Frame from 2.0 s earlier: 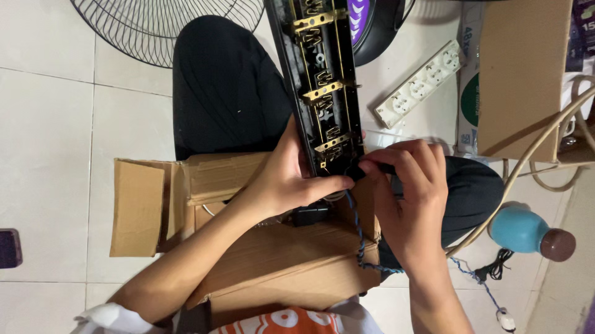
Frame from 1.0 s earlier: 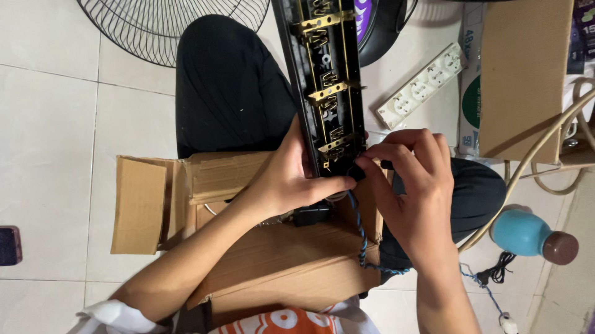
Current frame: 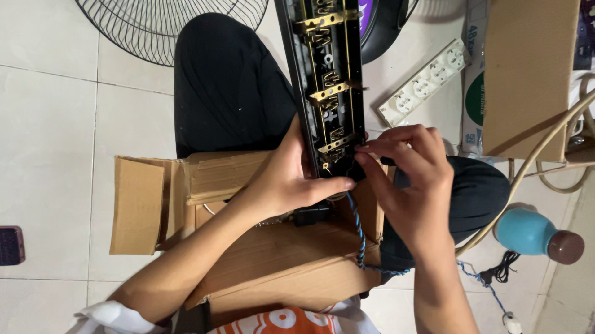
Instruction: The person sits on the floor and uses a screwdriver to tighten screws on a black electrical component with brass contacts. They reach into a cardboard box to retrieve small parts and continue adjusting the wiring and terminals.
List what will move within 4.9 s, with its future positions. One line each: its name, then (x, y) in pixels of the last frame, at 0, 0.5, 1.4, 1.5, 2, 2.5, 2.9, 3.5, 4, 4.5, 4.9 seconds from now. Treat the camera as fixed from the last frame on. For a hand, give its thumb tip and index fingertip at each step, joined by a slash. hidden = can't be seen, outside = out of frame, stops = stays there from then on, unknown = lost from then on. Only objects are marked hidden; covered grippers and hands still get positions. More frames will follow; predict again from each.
black power strip base with brass contacts: (325, 71) (325, 72) (322, 69) (320, 69) (319, 68) (320, 71) (320, 71) (320, 71) (319, 70) (320, 71) (321, 55)
black-handled screwdriver: (388, 161) hidden hidden hidden (423, 166) (439, 179) (421, 177) (414, 180) stops
blue and black twisted cord: (362, 265) (363, 266) (363, 266) (364, 266) (369, 269) (372, 273) (370, 273) (369, 274) (368, 273) (367, 274) (372, 275)
right hand: (363, 156)/(366, 144) (364, 160)/(372, 153) (366, 165)/(359, 147) (357, 164)/(359, 147) (420, 163)/(416, 138) (457, 180)/(441, 169) (435, 178)/(428, 169) (426, 181)/(424, 173) (429, 182)/(428, 171) (415, 182)/(437, 166) (414, 190)/(420, 164)

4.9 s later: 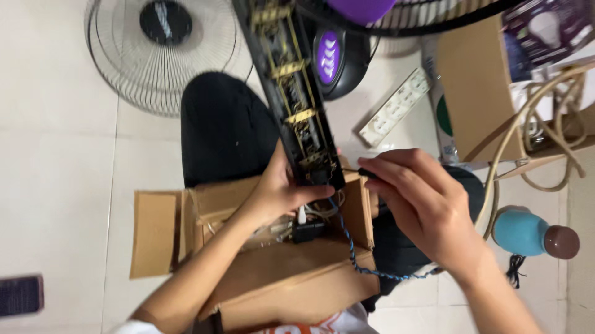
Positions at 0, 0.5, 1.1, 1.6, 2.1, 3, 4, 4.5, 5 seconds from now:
black power strip base with brass contacts: (292, 91) (309, 96) (312, 98) (310, 97) (312, 101) (305, 96) (315, 89) (310, 88) (311, 92)
black-handled screwdriver: (367, 173) (388, 179) (384, 173) (381, 177) (385, 186) (375, 182) (366, 182) (364, 178) (363, 176)
blue and black twisted cord: (357, 269) (377, 279) (376, 284) (374, 285) (373, 287) (368, 278) (356, 270) (356, 267) (356, 265)
left hand: (332, 193)/(315, 134) (347, 196)/(332, 139) (347, 196)/(332, 143) (347, 199)/(330, 141) (348, 202)/(330, 143) (343, 197)/(326, 139) (337, 189)/(324, 139) (337, 186)/(320, 140) (336, 186)/(323, 145)
right hand: (373, 184)/(369, 161) (409, 197)/(386, 171) (386, 192)/(386, 164) (424, 190)/(386, 152) (384, 201)/(403, 181) (408, 192)/(390, 174) (369, 193)/(395, 193) (372, 192)/(388, 181) (367, 183)/(384, 190)

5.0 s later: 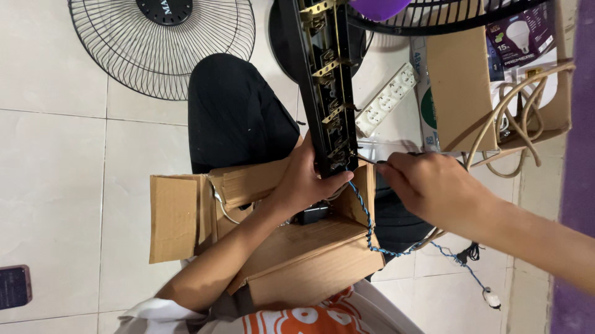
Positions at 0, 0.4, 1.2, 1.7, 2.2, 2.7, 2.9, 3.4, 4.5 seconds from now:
right hand: (385, 171)/(398, 177) (384, 187)/(396, 173) (384, 181)/(394, 178) (390, 172)/(393, 166) (383, 175)/(399, 166) (386, 175)/(400, 165) (392, 172)/(399, 160) (397, 175)/(401, 164) (388, 176)/(414, 167)

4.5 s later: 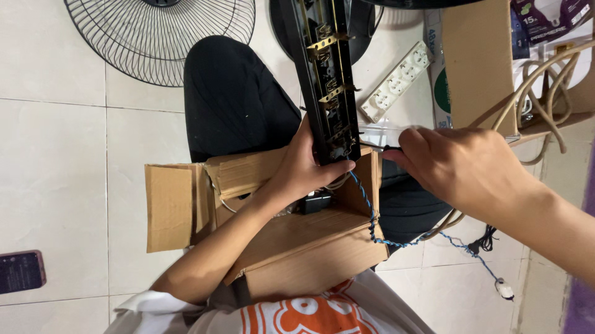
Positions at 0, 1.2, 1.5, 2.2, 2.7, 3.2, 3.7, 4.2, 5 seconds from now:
black power strip base with brass contacts: (326, 68) (326, 70) (324, 69) (338, 76) (335, 73) (355, 64) (348, 79) (359, 71) (316, 45)
black-handled screwdriver: (390, 148) (386, 149) (376, 149) (376, 152) (376, 151) (380, 157) (372, 158) (380, 156) (388, 112)
blue and black twisted cord: (374, 239) (372, 240) (370, 238) (377, 238) (381, 236) (394, 241) (400, 243) (411, 236) (417, 210)
left hand: (355, 165)/(339, 119) (351, 163)/(335, 117) (351, 162)/(334, 116) (352, 166)/(340, 122) (356, 162)/(342, 119) (361, 168)/(352, 129) (367, 172)/(359, 143) (374, 168)/(368, 152) (372, 158)/(358, 93)
right hand: (395, 161)/(424, 152) (393, 162)/(415, 155) (406, 153)/(399, 145) (398, 165)/(401, 162) (389, 166)/(400, 155) (386, 157)/(389, 162) (380, 175)/(388, 159) (385, 154)/(405, 171) (451, 165)/(451, 176)

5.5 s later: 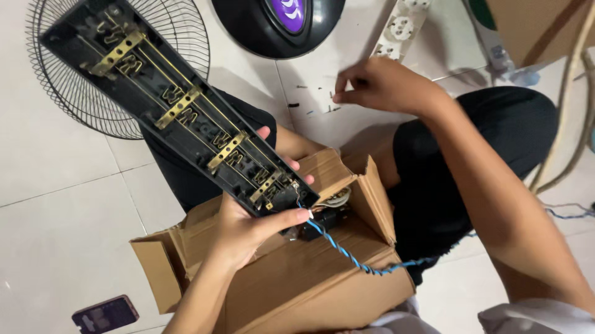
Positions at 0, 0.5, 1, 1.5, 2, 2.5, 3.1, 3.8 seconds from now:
black power strip base with brass contacts: (177, 107) (165, 117) (170, 112) (214, 134) (252, 171) (253, 163) (259, 169) (252, 181)
black-handled screwdriver: (358, 82) (342, 76) (329, 88) (327, 82) (337, 74) (370, 206) (361, 233) hidden
blue and black twisted cord: (372, 271) (359, 261) (363, 259) (361, 276) (361, 306) (358, 302) (356, 301) (361, 311)
left hand: (306, 219)/(268, 136) (303, 213)/(262, 138) (303, 209)/(261, 133) (302, 215)/(266, 134) (299, 222)/(276, 162) (299, 211)/(271, 155) (305, 215)/(269, 161) (302, 223)/(271, 172)
right hand: (343, 101)/(341, 98) (345, 87)/(343, 84) (335, 102)/(334, 94) (328, 88)/(334, 84) (330, 83)/(338, 81) (345, 205)/(365, 223) (329, 228)/(330, 223) (340, 189)/(341, 201)

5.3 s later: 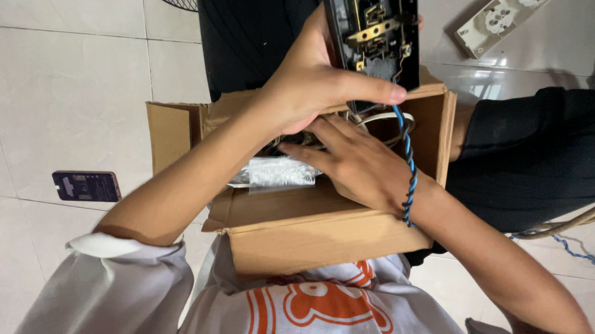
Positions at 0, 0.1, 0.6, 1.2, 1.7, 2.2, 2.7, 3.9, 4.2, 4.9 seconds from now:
black power strip base with brass contacts: (374, 26) (373, 27) (377, 23) (373, 24) (365, 27) (370, 32) (372, 29) (376, 21) (377, 20) (364, 18)
blue and black twisted cord: (406, 218) (403, 221) (415, 240) (393, 235) (393, 229) (395, 227) (390, 231) (381, 232) stops
clear plastic bag: (274, 173) (272, 182) (266, 208) (274, 194) stops
left hand: (398, 99)/(403, 13) (396, 99)/(397, 14) (394, 108)/outside (387, 110)/outside (382, 106)/(376, 19) (384, 103)/(375, 18) (388, 106)/outside (385, 106)/outside (388, 108)/outside (377, 111)/(375, 12)
right hand: (332, 165)/(286, 148) (327, 180)/(283, 161) (314, 216)/(284, 206) (325, 159)/(298, 130) (342, 184)/(305, 157) (369, 183)/(347, 181) (326, 141)/(318, 128) (303, 139)/(302, 125) (308, 128)/(302, 115) (366, 157)/(366, 145)

